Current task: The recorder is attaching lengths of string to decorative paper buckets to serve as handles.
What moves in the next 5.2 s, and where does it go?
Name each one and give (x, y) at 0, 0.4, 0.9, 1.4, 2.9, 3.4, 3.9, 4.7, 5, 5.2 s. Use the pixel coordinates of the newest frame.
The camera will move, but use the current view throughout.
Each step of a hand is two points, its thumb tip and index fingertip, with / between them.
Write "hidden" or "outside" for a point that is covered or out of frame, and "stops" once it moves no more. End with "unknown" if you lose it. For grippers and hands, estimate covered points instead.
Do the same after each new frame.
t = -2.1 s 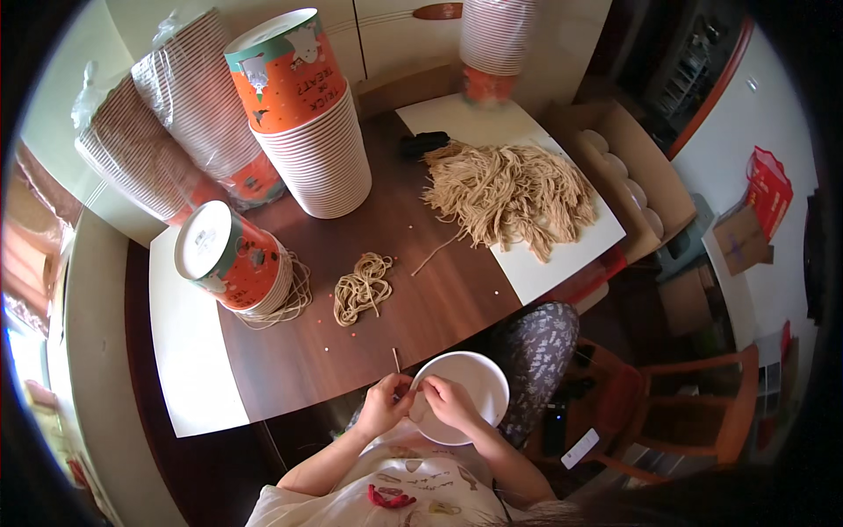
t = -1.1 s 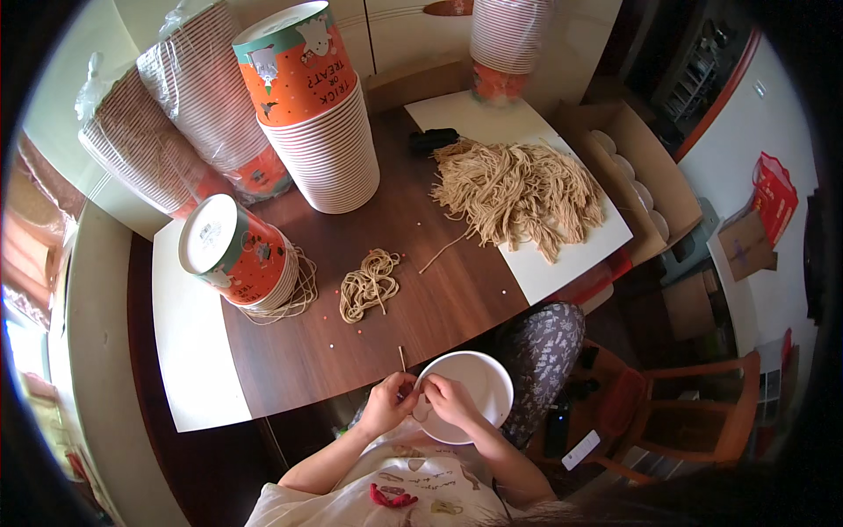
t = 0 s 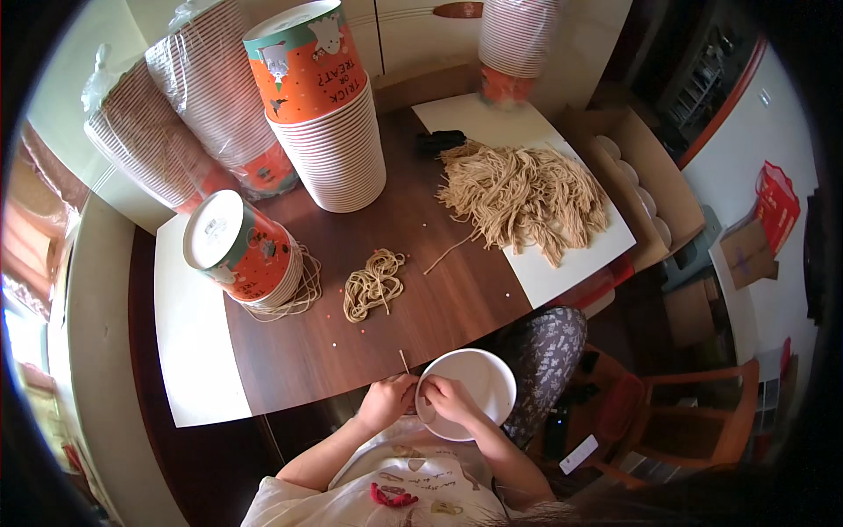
length of tan string: (420, 390) (414, 376) (408, 381) (436, 362) (428, 316) stops
left hand: (413, 387)/(417, 378) (407, 380)/(405, 376) (396, 351)/(401, 354) (447, 356)/(447, 351) (431, 348)/(440, 356) (439, 364)/(441, 362) (441, 355)/(435, 351) (433, 374)/(430, 368) stops
right hand: (424, 384)/(421, 384) (430, 390)/(432, 383) (449, 392)/(458, 373) (449, 368)/(453, 354) (450, 364)/(456, 360) (433, 391)/(437, 385) (442, 366)/(448, 357) (447, 363)/(456, 357) stops

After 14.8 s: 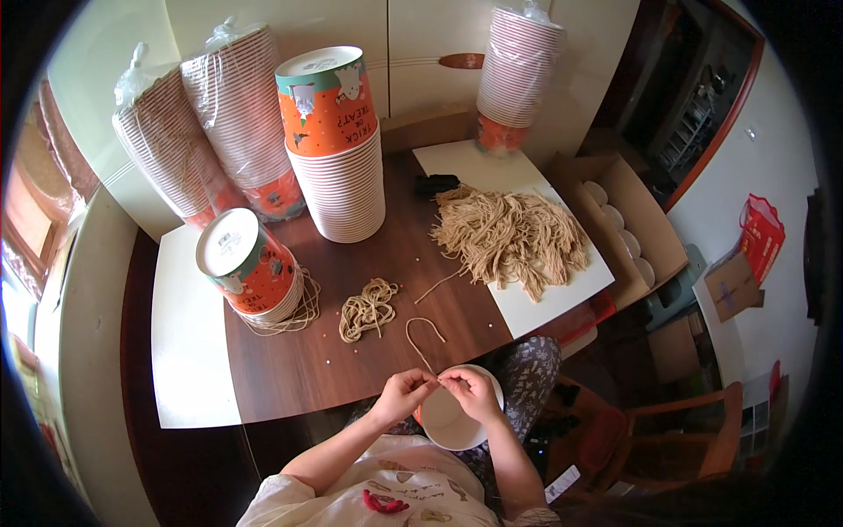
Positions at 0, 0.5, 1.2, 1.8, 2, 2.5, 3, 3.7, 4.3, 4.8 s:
length of tan string: (416, 348) (417, 349) (418, 354) (423, 356) (425, 356) (444, 360) (447, 361) (455, 369) (466, 389) (487, 392)
left hand: (433, 382)/(436, 384) (435, 379)/(438, 381) (441, 377)/(445, 381) (440, 379)/(442, 380) (440, 378)/(443, 380) (433, 381)/(434, 383) (433, 382)/(434, 380) (451, 385)/(447, 378) (432, 392)/(424, 391) (427, 387)/(420, 388)
right hand: (444, 380)/(443, 377) (446, 375)/(447, 374) (453, 364)/(452, 366) (447, 371)/(448, 374) (449, 372)/(449, 373) (455, 374)/(456, 374) (468, 367)/(467, 361) (464, 372)/(467, 363) (499, 390)/(510, 382) (533, 394)/(545, 379)

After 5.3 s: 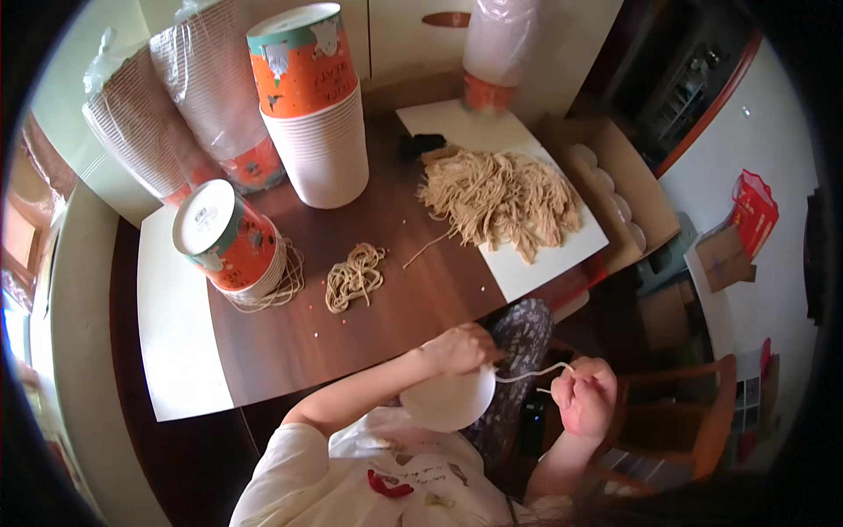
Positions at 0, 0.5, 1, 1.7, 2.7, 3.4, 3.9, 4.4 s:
orange paper bucket with white interior: (448, 391) (454, 372) (454, 374) (455, 371) (444, 385) (444, 384) (443, 388) (450, 385)
length of tan string: (533, 374) (500, 343) (471, 325) (422, 422) (447, 388) (448, 388) (449, 389) (455, 390)
left hand: (482, 363)/(493, 353) (459, 400)/(466, 389) (435, 405)/(433, 398) (410, 437)/(410, 423) (399, 401)/(389, 400) (397, 401)/(388, 402) (391, 420)/(398, 416) (404, 408)/(408, 409)
right hand: (579, 385)/(575, 373) (515, 359)/(521, 341) (493, 388)/(493, 375) (427, 428)/(426, 421) (410, 408)/(413, 404) (405, 410)/(408, 405) (405, 414)/(407, 408) (414, 407)/(416, 402)

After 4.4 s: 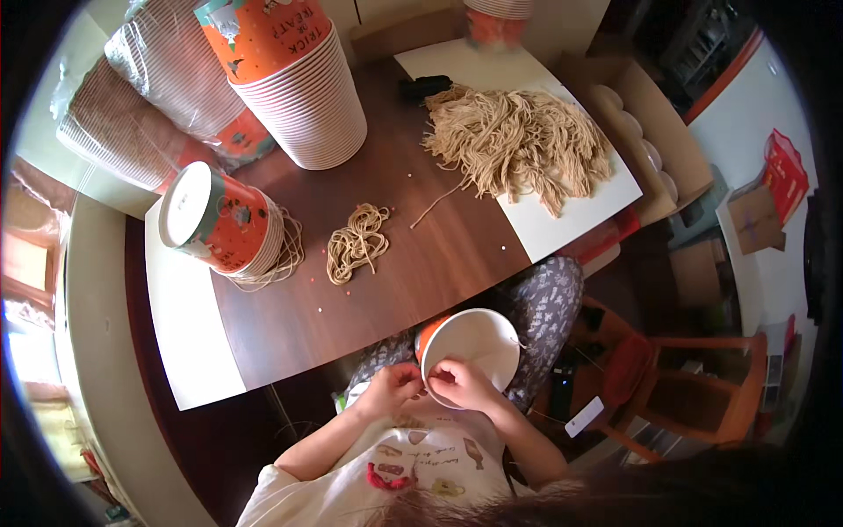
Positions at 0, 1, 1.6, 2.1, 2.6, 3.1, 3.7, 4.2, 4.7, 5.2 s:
length of tan string: (474, 361) (460, 347) (461, 357) (434, 376) (441, 358) (447, 352) (442, 356) stops
left hand: (420, 382)/(425, 382) (453, 369)/(460, 361) (448, 358)/(458, 359) (434, 356)/(443, 353) (436, 363)/(443, 327) (438, 357)/(436, 317) (424, 375)/(421, 365) (424, 362)/(426, 353) (427, 366)/(430, 361) (429, 363)/(432, 362)
right hand: (430, 381)/(432, 376) (470, 343)/(465, 328) (464, 359)/(465, 358) (433, 397)/(437, 394) (436, 368)/(443, 357) stops

